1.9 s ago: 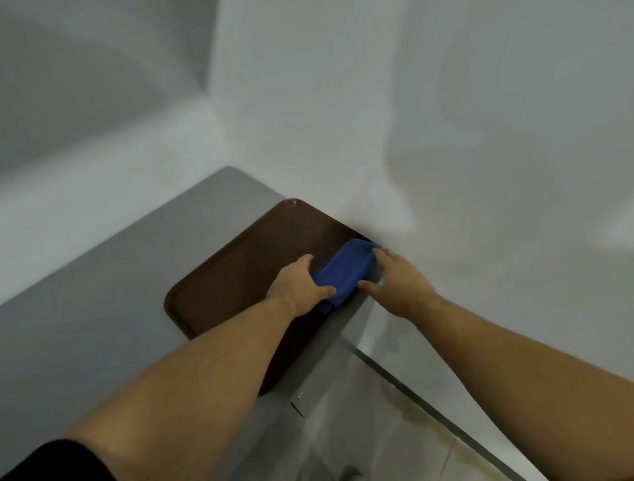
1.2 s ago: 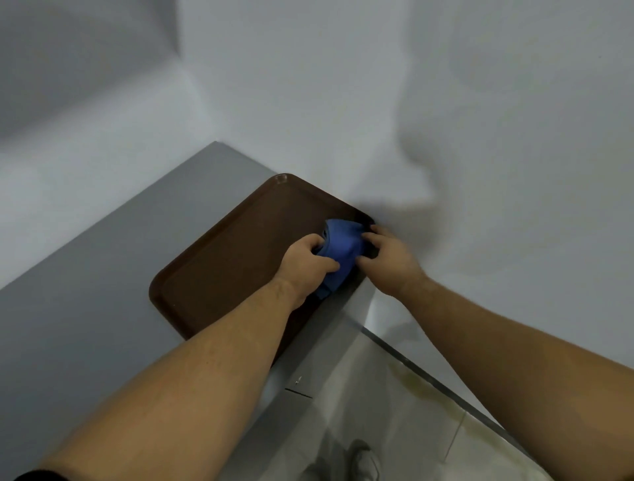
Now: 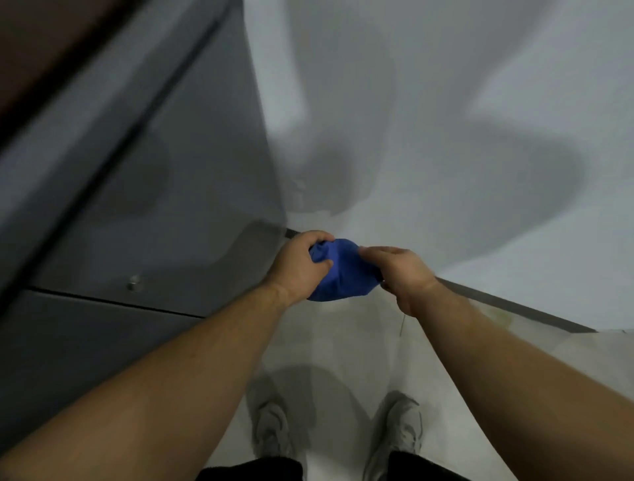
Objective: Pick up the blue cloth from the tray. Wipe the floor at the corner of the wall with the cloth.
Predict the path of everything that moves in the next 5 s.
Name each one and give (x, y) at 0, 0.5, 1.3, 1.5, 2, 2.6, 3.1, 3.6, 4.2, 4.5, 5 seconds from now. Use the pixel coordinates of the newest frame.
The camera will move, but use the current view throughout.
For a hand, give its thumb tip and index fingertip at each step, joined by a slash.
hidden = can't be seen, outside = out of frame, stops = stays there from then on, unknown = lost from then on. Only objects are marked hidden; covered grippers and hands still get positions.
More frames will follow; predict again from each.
blue cloth: (344, 270) (332, 297) (340, 300) (340, 296) (339, 293) (340, 283) (341, 282) (343, 281) (344, 281) (355, 284) (364, 298)
left hand: (325, 263)/(334, 243) (326, 296)/(327, 278) (322, 296)/(322, 284) (323, 292)/(322, 274) (316, 290)/(315, 276) (313, 290)/(313, 270) (315, 290)/(313, 270) (320, 297)/(315, 271) (319, 297)/(315, 271) (324, 295)/(319, 273) (337, 285)/(337, 271)
right hand: (362, 253)/(361, 256) (345, 289)/(349, 288) (358, 293)/(361, 283) (354, 296)/(356, 281) (330, 300)/(326, 283) (325, 282)/(328, 266) (324, 282)/(326, 264) (330, 281)/(328, 263) (330, 279)/(330, 262) (342, 278)/(348, 263) (350, 293)/(354, 276)

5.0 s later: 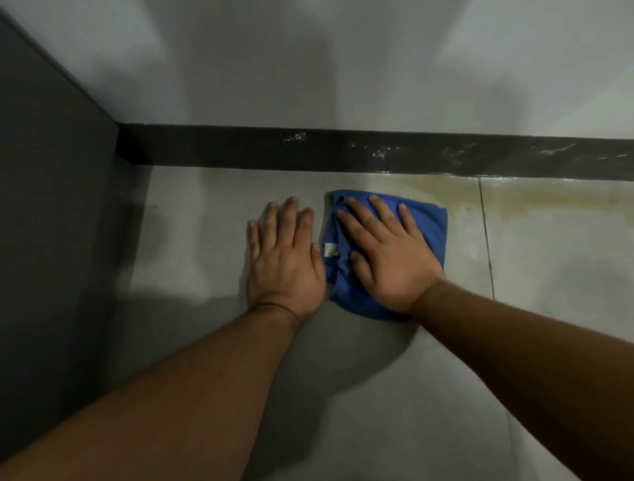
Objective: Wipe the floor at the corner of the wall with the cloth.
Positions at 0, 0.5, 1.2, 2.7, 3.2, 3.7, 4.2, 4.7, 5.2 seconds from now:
blue cloth: (387, 252) (401, 245) (400, 241) (494, 250) (490, 247) (493, 249) (460, 239) (468, 241) (535, 234)
left hand: (314, 243)/(305, 210) (316, 244)/(307, 210) (317, 245)/(306, 211) (376, 232)/(366, 200) (378, 233)/(366, 200) (379, 233)/(365, 200) (381, 235)/(366, 201) (379, 235)/(367, 201) (468, 242)/(466, 208)
right hand: (353, 252)/(348, 210) (365, 249)/(365, 204) (357, 240)/(369, 197) (461, 234)/(471, 199) (461, 229)/(469, 198) (464, 234)/(467, 204) (433, 232)/(425, 201) (434, 230)/(440, 197) (507, 214)/(514, 182)

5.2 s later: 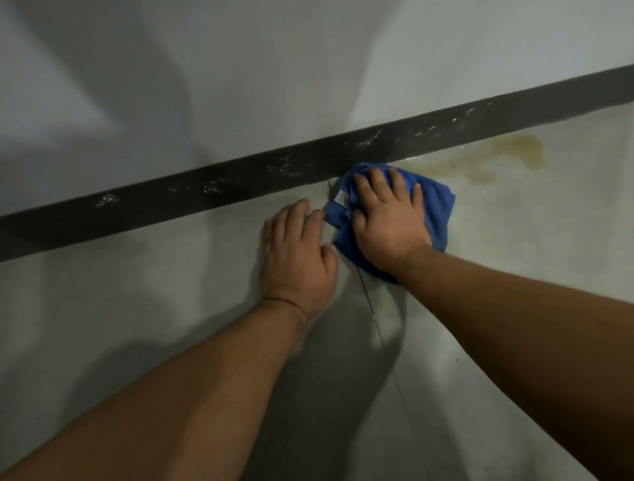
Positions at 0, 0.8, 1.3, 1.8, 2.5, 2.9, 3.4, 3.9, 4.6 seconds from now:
blue cloth: (391, 219) (411, 224) (383, 216) (402, 233) (438, 230) (459, 209) (454, 201) (466, 199) (487, 214)
left hand: (323, 248)/(317, 215) (325, 242)/(316, 210) (324, 244)/(316, 214) (325, 244)/(316, 213) (356, 234)/(352, 203) (375, 228)/(372, 195) (378, 227)/(373, 195) (379, 229)/(375, 196) (403, 233)/(401, 194)
right hand: (358, 208)/(360, 176) (385, 221)/(382, 187) (349, 210)/(345, 178) (365, 230)/(361, 197) (403, 222)/(400, 188) (432, 195)/(440, 166) (427, 184)/(433, 156) (434, 182)/(450, 153) (455, 205)/(457, 173)

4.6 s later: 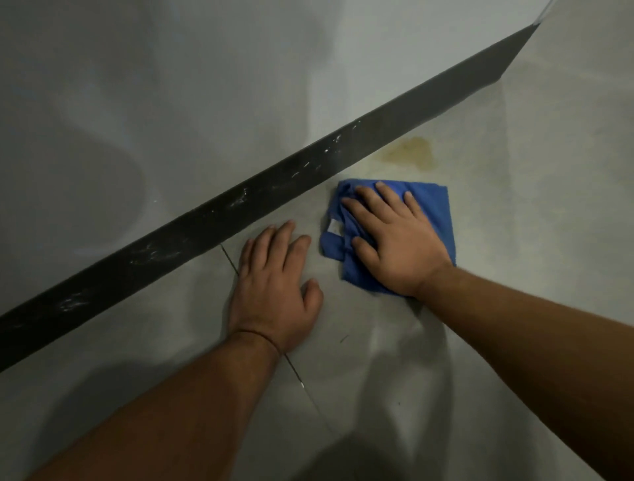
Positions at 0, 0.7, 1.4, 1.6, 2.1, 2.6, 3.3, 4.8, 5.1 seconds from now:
blue cloth: (390, 234) (413, 231) (443, 202) (439, 178) (443, 184) (429, 195) (345, 223) (236, 317) (264, 296)
left hand: (309, 281)/(300, 236) (312, 279)/(299, 237) (312, 280)/(300, 237) (312, 280)/(300, 239) (311, 281)/(300, 239) (311, 279)/(299, 239) (305, 288)/(291, 244) (172, 379)/(157, 327) (35, 460)/(20, 411)
right hand: (356, 235)/(351, 197) (381, 229)/(384, 191) (417, 190)/(429, 158) (409, 161)/(429, 134) (418, 168)/(428, 138) (409, 185)/(409, 162) (308, 223)/(310, 196) (204, 327)/(195, 286) (227, 300)/(235, 258)

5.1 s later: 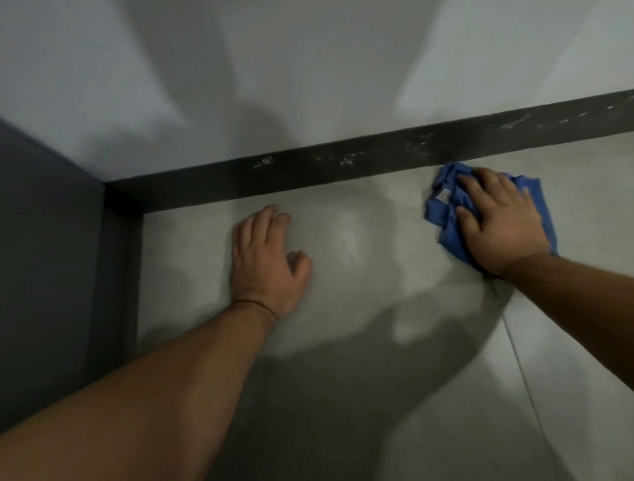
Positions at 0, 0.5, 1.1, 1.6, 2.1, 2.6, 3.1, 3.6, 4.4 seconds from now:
blue cloth: (488, 216) (361, 220) (346, 227) (343, 232) (260, 201) (308, 171) (355, 164) (422, 156) (445, 213)
left hand: (298, 255)/(286, 221) (299, 262)/(291, 226) (299, 257)/(285, 221) (369, 241)/(352, 199) (243, 191)/(229, 199) (309, 160)/(302, 165) (365, 162)/(359, 162) (434, 152)/(428, 160) (463, 209)/(459, 198)
right hand: (461, 205)/(465, 178) (325, 221)/(327, 187) (317, 227)/(309, 213) (399, 246)/(397, 203) (396, 273)/(408, 211) (418, 262)/(419, 213) (480, 234)/(488, 187) (478, 238)/(491, 187) (507, 236)/(500, 194)

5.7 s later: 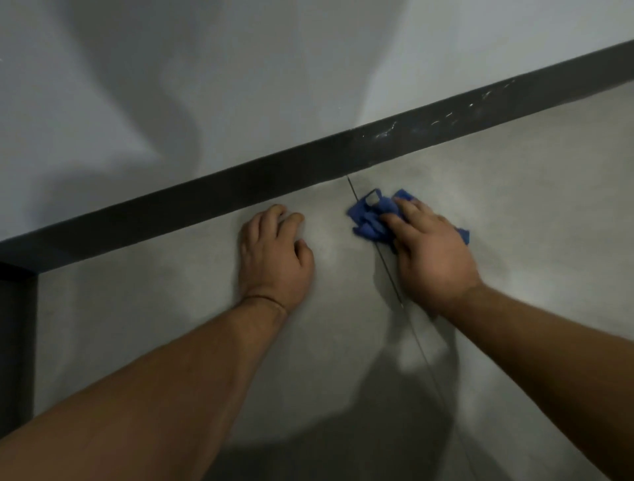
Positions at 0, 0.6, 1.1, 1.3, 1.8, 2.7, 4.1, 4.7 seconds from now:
blue cloth: (398, 218) (358, 152) (438, 150) (499, 141) (456, 128) (402, 151) (466, 148) (497, 140)
left hand: (298, 245)/(294, 219) (329, 230)/(321, 205) (331, 227)/(322, 204) (329, 228)/(322, 206) (328, 229)/(321, 205) (328, 232)/(323, 207) (328, 229)/(321, 206) (331, 225)/(326, 203)
right hand: (393, 237)/(383, 211) (366, 162)/(365, 141) (456, 142)/(459, 126) (518, 135)/(527, 122) (473, 117)/(489, 95) (408, 149)/(418, 128) (473, 159)/(459, 138) (499, 146)/(499, 130)

